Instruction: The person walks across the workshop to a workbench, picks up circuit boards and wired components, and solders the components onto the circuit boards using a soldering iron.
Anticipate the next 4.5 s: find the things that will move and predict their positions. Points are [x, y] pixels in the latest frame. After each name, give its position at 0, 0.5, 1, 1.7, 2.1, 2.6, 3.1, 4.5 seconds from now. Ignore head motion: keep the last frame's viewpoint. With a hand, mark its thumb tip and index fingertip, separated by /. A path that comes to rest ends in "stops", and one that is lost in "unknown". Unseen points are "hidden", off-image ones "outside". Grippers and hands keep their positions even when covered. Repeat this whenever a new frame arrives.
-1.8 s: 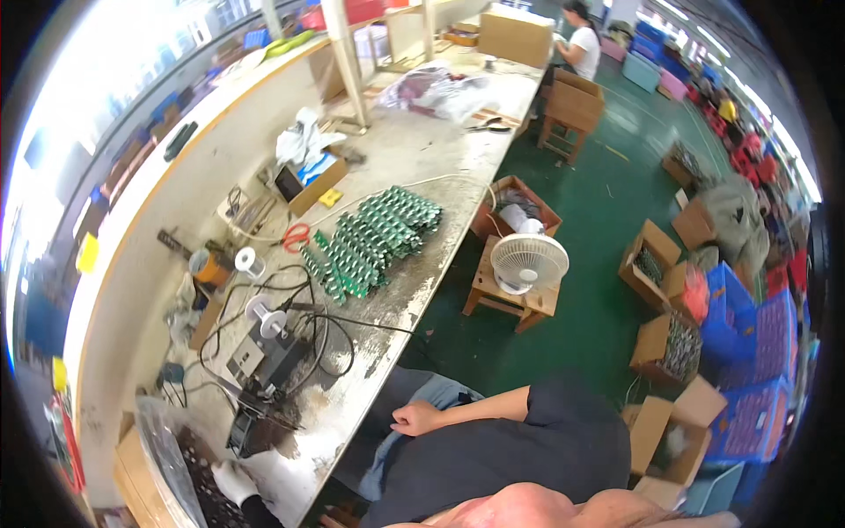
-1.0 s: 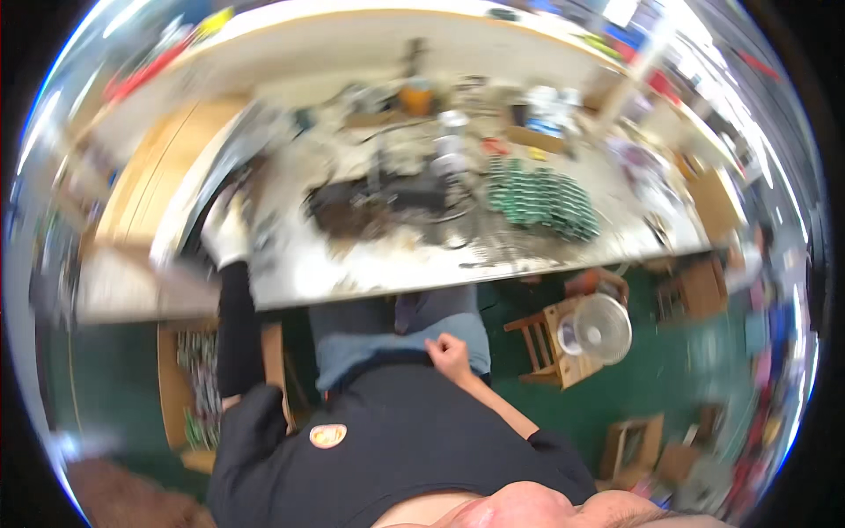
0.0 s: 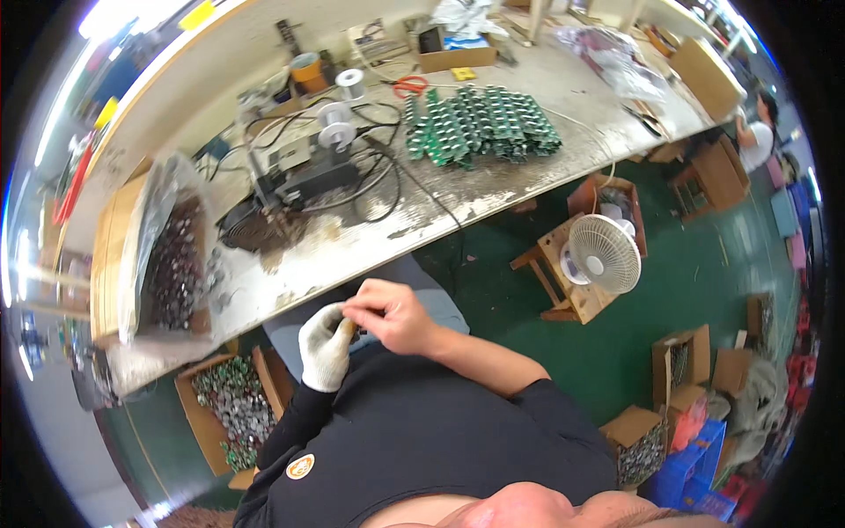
green circuit board strip: [412, 112] [412, 112] [429, 99] [445, 185] [421, 216] [395, 211] [349, 278] [342, 277]
round silver wired component: [298, 312] [339, 301] [240, 283] [239, 270] [244, 276] [255, 286] [278, 276] hidden
left hand: [353, 315]/[355, 310] [332, 308]/[333, 306] [249, 289]/[246, 288] [265, 272]/[264, 270] [271, 276]/[270, 274] [286, 280]/[287, 279] [313, 266]/[320, 270] [313, 260]/[319, 264]
right hand: [352, 314]/[348, 312] [387, 216]/[385, 209] [427, 109]/[434, 99] [449, 204]/[444, 172] [424, 217]/[422, 199] [385, 211]/[386, 197] [338, 271]/[338, 253] [333, 270]/[330, 250]

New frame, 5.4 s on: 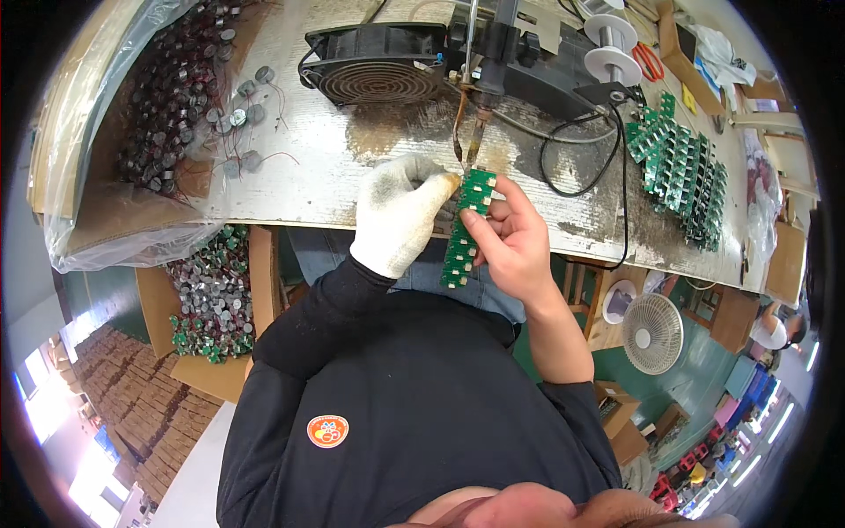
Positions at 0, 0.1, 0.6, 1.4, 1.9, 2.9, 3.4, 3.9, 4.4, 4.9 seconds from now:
green circuit board strip: [467, 228] [466, 228] [500, 208] [493, 205] [491, 205] [466, 216] stops
round silver wired component: hidden [382, 162] [408, 171] [399, 167] [396, 167] [372, 156] [375, 156] stops
round silver wired component: hidden hidden hidden [232, 143] [306, 181] [364, 170] hidden hidden hidden hidden
left hand: [449, 180]/[451, 187] [445, 180]/[448, 186] [313, 170]/[301, 155] [220, 114]/[236, 108] [301, 143]/[314, 138] [438, 187]/[442, 188] [449, 182]/[451, 185] stops
right hand: [470, 219]/[475, 181] [467, 217]/[473, 180] [499, 203]/[516, 163] [491, 203]/[507, 161] [492, 205]/[508, 162] [470, 228]/[492, 168] stops

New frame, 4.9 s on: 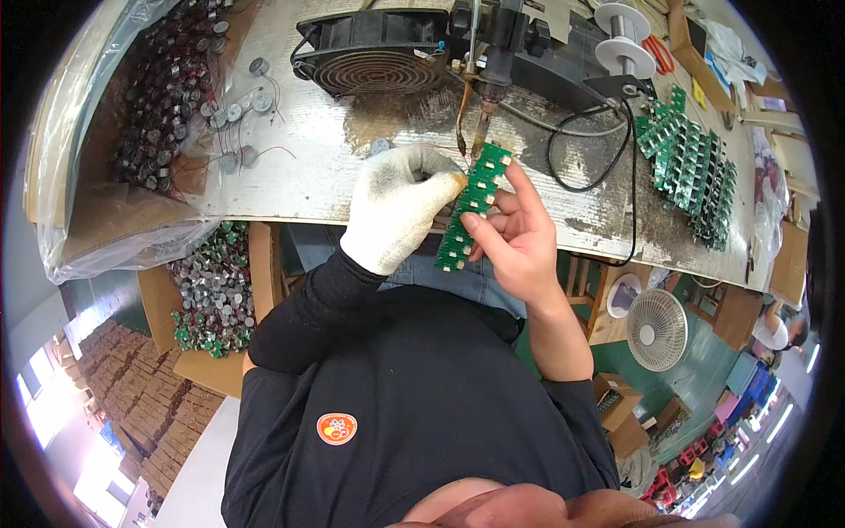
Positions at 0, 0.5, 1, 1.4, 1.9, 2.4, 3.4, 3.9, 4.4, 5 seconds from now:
green circuit board strip: [473, 207] [468, 208] [495, 198] [487, 189] [487, 190] [482, 190] stops
round silver wired component: [382, 147] [377, 145] [410, 144] [398, 139] [399, 142] [392, 144] [391, 144] [394, 143] stops
round silver wired component: hidden hidden [413, 161] [397, 164] [396, 167] [391, 166] hidden hidden hidden hidden
round silver wired component: hidden hidden hidden hidden [250, 98] [322, 166] hidden hidden hidden hidden
left hand: [456, 178]/[457, 180] [450, 180]/[452, 182] [286, 157]/[270, 139] [274, 96]/[291, 77] [232, 75]/[242, 74] [323, 144]/[316, 128] [451, 182]/[452, 183] [452, 170]/[452, 173] [451, 176]/[452, 177] [462, 176]/[458, 176]
right hand: [471, 222]/[499, 158] [467, 223]/[497, 161] [499, 202]/[525, 157] [485, 200]/[516, 148] [481, 213]/[519, 149] [476, 215]/[512, 150] [473, 229]/[509, 154] stops

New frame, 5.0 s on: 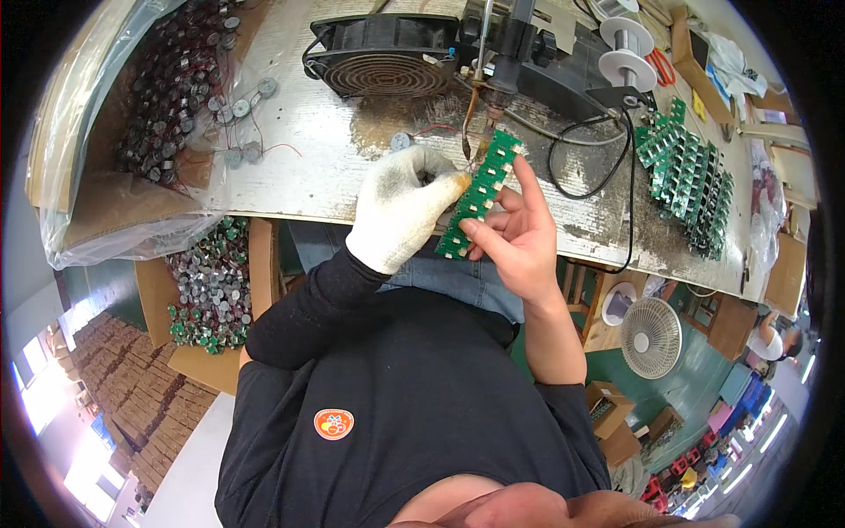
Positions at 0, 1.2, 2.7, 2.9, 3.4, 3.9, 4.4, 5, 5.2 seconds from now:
green circuit board strip: [481, 194] [488, 180] [486, 172] [486, 178] [484, 178] [486, 172] [487, 176] stops
round silver wired component: [401, 141] [391, 131] stops
round silver wired component: hidden [220, 112] [348, 159] [374, 166] hidden hidden hidden hidden hidden
left hand: [463, 178]/[460, 178] [250, 132]/[252, 115] [402, 177]/[405, 171] [436, 191]/[436, 187] [455, 185]/[460, 186] [446, 184]/[461, 183] [447, 180]/[462, 183] [448, 175]/[455, 181] [450, 173]/[458, 179]
right hand: [473, 226]/[511, 154] [483, 204]/[510, 153] [473, 218]/[509, 149] [473, 225]/[509, 155] [474, 226]/[507, 153] [475, 220]/[509, 147] [475, 224]/[510, 152] stops

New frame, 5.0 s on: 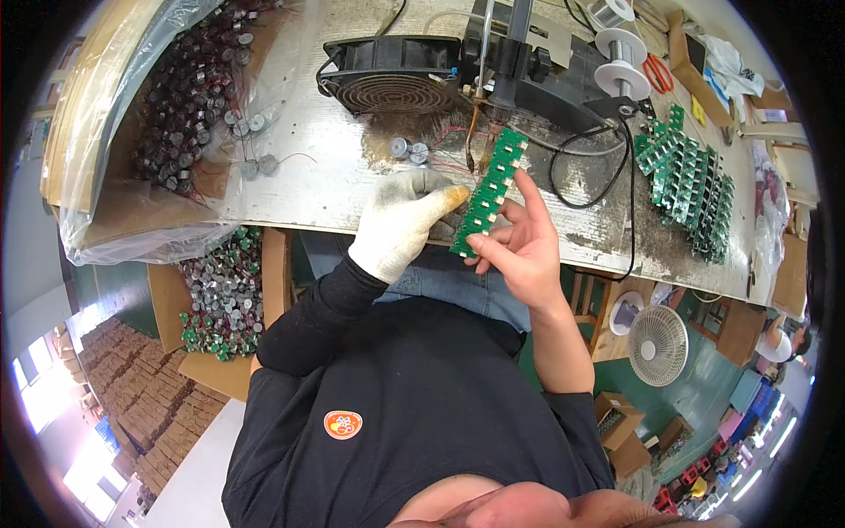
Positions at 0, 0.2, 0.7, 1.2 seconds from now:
green circuit board strip: [490, 193] [492, 193] [486, 191] [506, 186]
left hand: [456, 190]/[463, 196] [458, 188]/[465, 193] [456, 185]/[461, 193] [356, 184]/[341, 159]
right hand: [478, 240]/[513, 168] [480, 239]/[514, 168] [475, 238]/[511, 168] [494, 226]/[529, 165]

